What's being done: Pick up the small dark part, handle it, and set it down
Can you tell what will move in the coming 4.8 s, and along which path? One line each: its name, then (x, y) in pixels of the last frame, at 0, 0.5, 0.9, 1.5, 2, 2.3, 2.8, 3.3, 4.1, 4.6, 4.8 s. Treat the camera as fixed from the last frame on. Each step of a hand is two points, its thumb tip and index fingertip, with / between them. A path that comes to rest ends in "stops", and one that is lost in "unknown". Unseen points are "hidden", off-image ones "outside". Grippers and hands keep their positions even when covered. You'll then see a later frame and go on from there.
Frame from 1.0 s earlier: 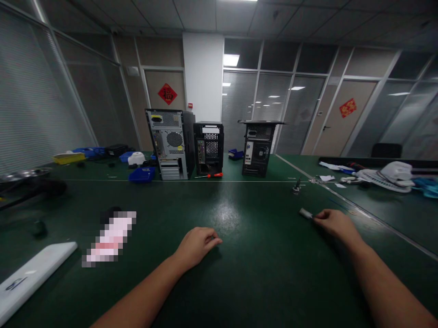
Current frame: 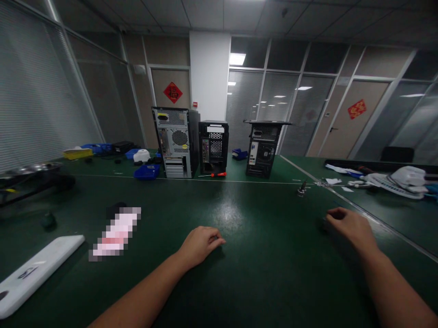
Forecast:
small dark metal part: (326, 221) (322, 223) (322, 223) (321, 222) (321, 222) (322, 224) (314, 218) (236, 243) stops
right hand: (328, 215)/(329, 214) (324, 215)/(326, 215) (322, 215)/(326, 217) (322, 215)/(324, 215) (323, 215)/(323, 216) (322, 216)/(326, 221) (312, 222)/(311, 214) (240, 249)/(229, 240) (235, 249)/(227, 236) stops

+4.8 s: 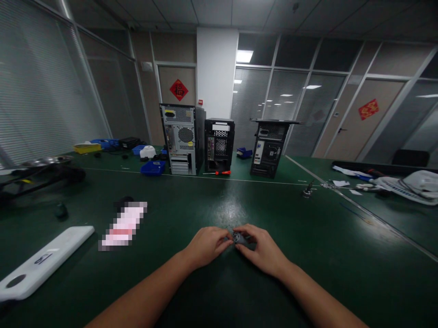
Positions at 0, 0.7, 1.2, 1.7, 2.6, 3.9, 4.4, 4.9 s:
small dark metal part: (240, 238) (266, 216) (329, 218) (327, 218) (329, 218) (325, 219) (323, 221) (321, 218)
right hand: (240, 246)/(232, 233) (261, 222)/(260, 208) (324, 222)/(322, 216) (322, 217)/(321, 214) (341, 210)/(342, 210) (330, 215)/(332, 214) (324, 214)/(329, 218) (325, 214)/(324, 212)

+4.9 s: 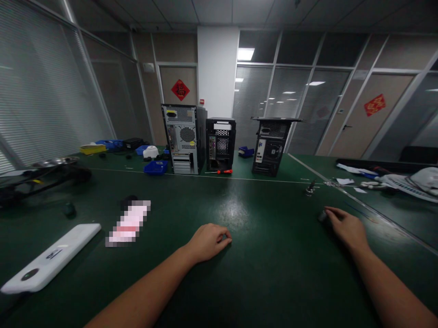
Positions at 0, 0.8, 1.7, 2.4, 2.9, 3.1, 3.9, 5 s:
small dark metal part: (323, 216) (318, 214) (319, 213) (319, 214) (321, 215) (319, 215) (238, 236) (239, 228)
right hand: (327, 212)/(327, 210) (324, 213)/(324, 209) (322, 211)/(321, 207) (321, 211)/(320, 208) (320, 211)/(325, 214) (316, 217)/(318, 211) (239, 243)/(228, 225) (242, 234)/(232, 221)

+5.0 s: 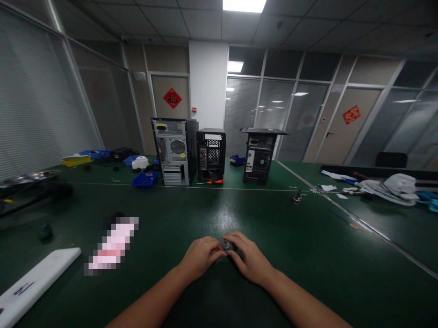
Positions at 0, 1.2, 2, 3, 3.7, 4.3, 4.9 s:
small dark metal part: (228, 245) (235, 254) (308, 220) (304, 218) stops
left hand: (225, 253)/(221, 256) (225, 255)/(227, 258) (207, 238)/(208, 240) (209, 241)/(209, 244) (209, 244)/(209, 246) stops
right hand: (231, 253)/(221, 240) (229, 258)/(226, 253) (302, 219)/(302, 217) (308, 218)/(306, 214) stops

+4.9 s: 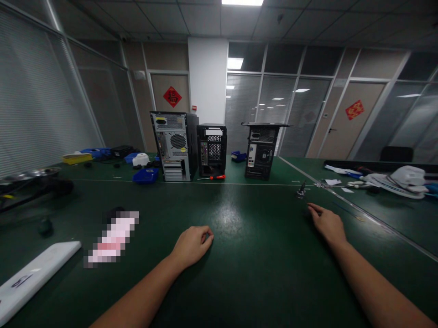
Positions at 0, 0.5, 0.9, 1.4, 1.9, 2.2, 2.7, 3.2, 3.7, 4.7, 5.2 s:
small dark metal part: (310, 210) (309, 211) (309, 210) (309, 212) (309, 211) (309, 211) (310, 211) (308, 211) (306, 210) (233, 244) (232, 242)
left hand: (212, 238)/(212, 241) (212, 237)/(212, 239) (212, 237)/(212, 240) (212, 237)/(212, 240) (212, 237)/(212, 240) (212, 237)/(212, 239) (213, 237)/(212, 240) (212, 237)/(212, 239) (212, 237)/(212, 240) (226, 246)/(228, 245) (226, 252)/(226, 250)
right hand: (310, 208)/(310, 207) (309, 209)/(312, 209) (311, 209)/(309, 207) (314, 209)/(312, 204) (314, 209)/(311, 205) (313, 209)/(308, 205) (310, 209)/(308, 205) (308, 209)/(310, 211) (303, 212)/(303, 206) (235, 253)/(226, 234) (236, 251)/(228, 230)

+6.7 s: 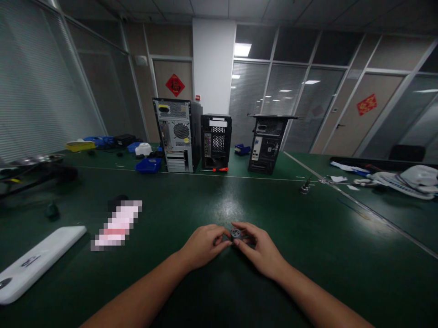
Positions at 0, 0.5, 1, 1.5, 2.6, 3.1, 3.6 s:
small dark metal part: (236, 234) (241, 230) (303, 203) (319, 210) (322, 209) (314, 210) (315, 210)
left hand: (229, 244)/(230, 240) (228, 244)/(230, 237) (223, 240)/(225, 235) stops
right hand: (237, 241)/(230, 225) (241, 236)/(234, 220) (300, 206)/(299, 200) (314, 212)/(314, 205) (316, 206)/(316, 204) stops

